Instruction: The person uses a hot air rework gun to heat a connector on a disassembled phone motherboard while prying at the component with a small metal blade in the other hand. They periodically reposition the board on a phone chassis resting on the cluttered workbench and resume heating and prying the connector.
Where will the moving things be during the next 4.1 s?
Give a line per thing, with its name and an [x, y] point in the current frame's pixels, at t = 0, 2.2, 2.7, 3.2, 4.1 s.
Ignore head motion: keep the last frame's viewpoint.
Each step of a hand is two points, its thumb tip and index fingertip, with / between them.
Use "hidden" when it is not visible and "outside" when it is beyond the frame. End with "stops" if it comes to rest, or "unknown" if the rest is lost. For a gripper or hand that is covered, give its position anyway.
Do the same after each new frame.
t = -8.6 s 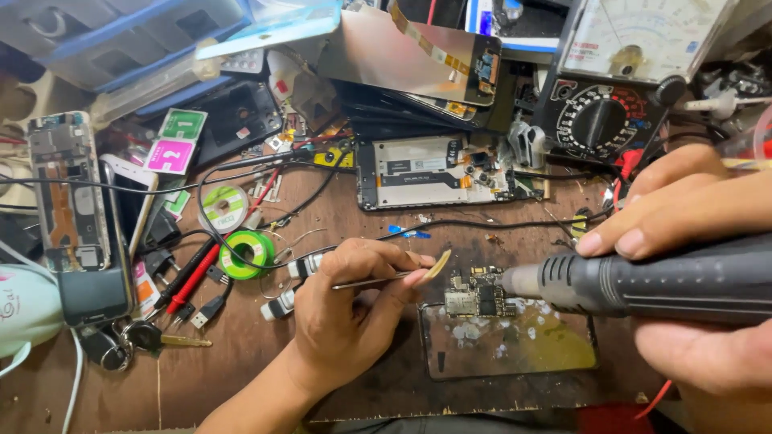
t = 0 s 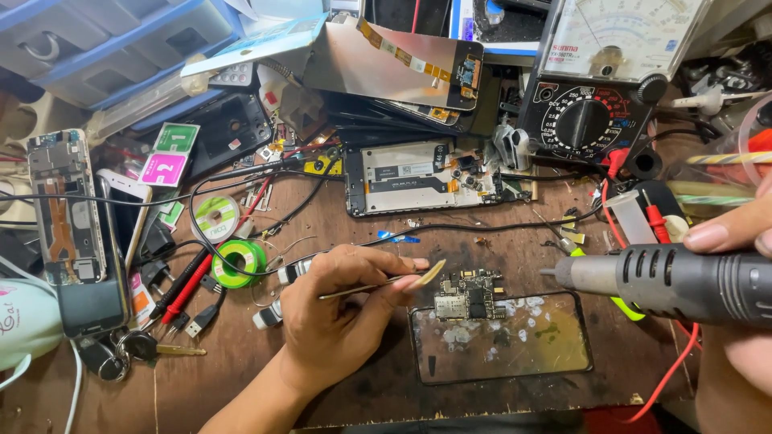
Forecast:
black hot air rework gun: hidden [658, 293] [624, 294] [610, 291] [608, 294]
thin metal blade tool: [361, 288] [377, 302] stops
left hand: [406, 280]/[375, 280] [421, 298]/[397, 296] [414, 302]/[392, 300] [414, 300]/[389, 298] [417, 301]/[399, 293]

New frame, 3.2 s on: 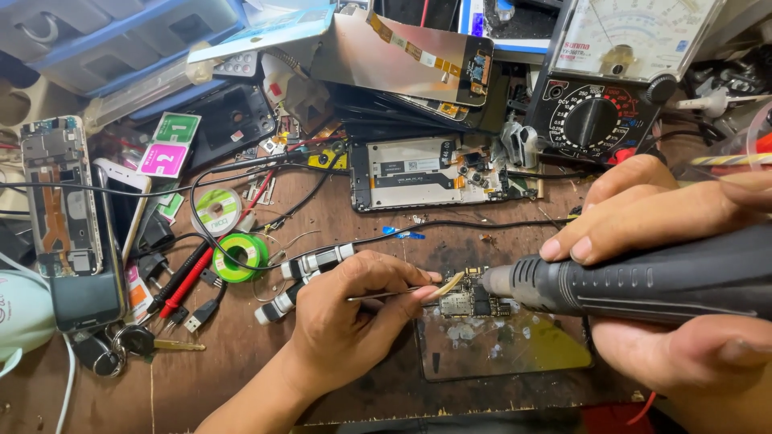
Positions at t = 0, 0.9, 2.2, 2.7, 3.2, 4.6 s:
black hot air rework gun: [637, 282] [635, 285] [642, 288] [684, 284] [695, 283] [697, 271]
thin metal blade tool: [387, 294] [390, 296] [391, 297] [392, 294] [392, 294] [365, 278]
left hand: [427, 293]/[403, 291] [430, 294]/[412, 286] [429, 292]/[414, 285] [432, 291]/[411, 286] [433, 290]/[415, 285] [397, 278]/[381, 278]
right hand: [758, 363]/[674, 192] [749, 366]/[595, 254] outside/[620, 254] unknown

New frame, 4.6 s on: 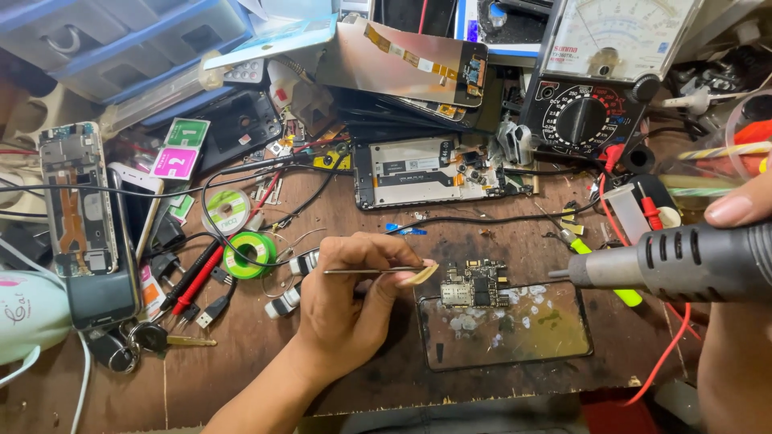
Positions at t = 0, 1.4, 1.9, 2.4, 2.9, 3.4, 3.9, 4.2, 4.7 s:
black hot air rework gun: [688, 265] [615, 216] [646, 192] [650, 191] [640, 200] [650, 198] [666, 199] stops
thin metal blade tool: [368, 271] [377, 267] [385, 268] [386, 269] [385, 267] [385, 269] stops
left hand: [399, 271]/[383, 272] [410, 276]/[394, 261] [416, 278]/[394, 268] [418, 279]/[397, 266] [421, 277]/[400, 263] [412, 277]/[393, 261] [404, 281]/[382, 270] [412, 279]/[385, 268] [415, 280]/[389, 266]
right hand: [737, 355]/[723, 322] [715, 242]/[666, 90] [641, 251]/[570, 177] [642, 250]/[548, 212] [627, 262]/[588, 174] [638, 250]/[553, 205] [620, 255]/[563, 196] [621, 253]/[565, 187] [627, 260]/[567, 190]

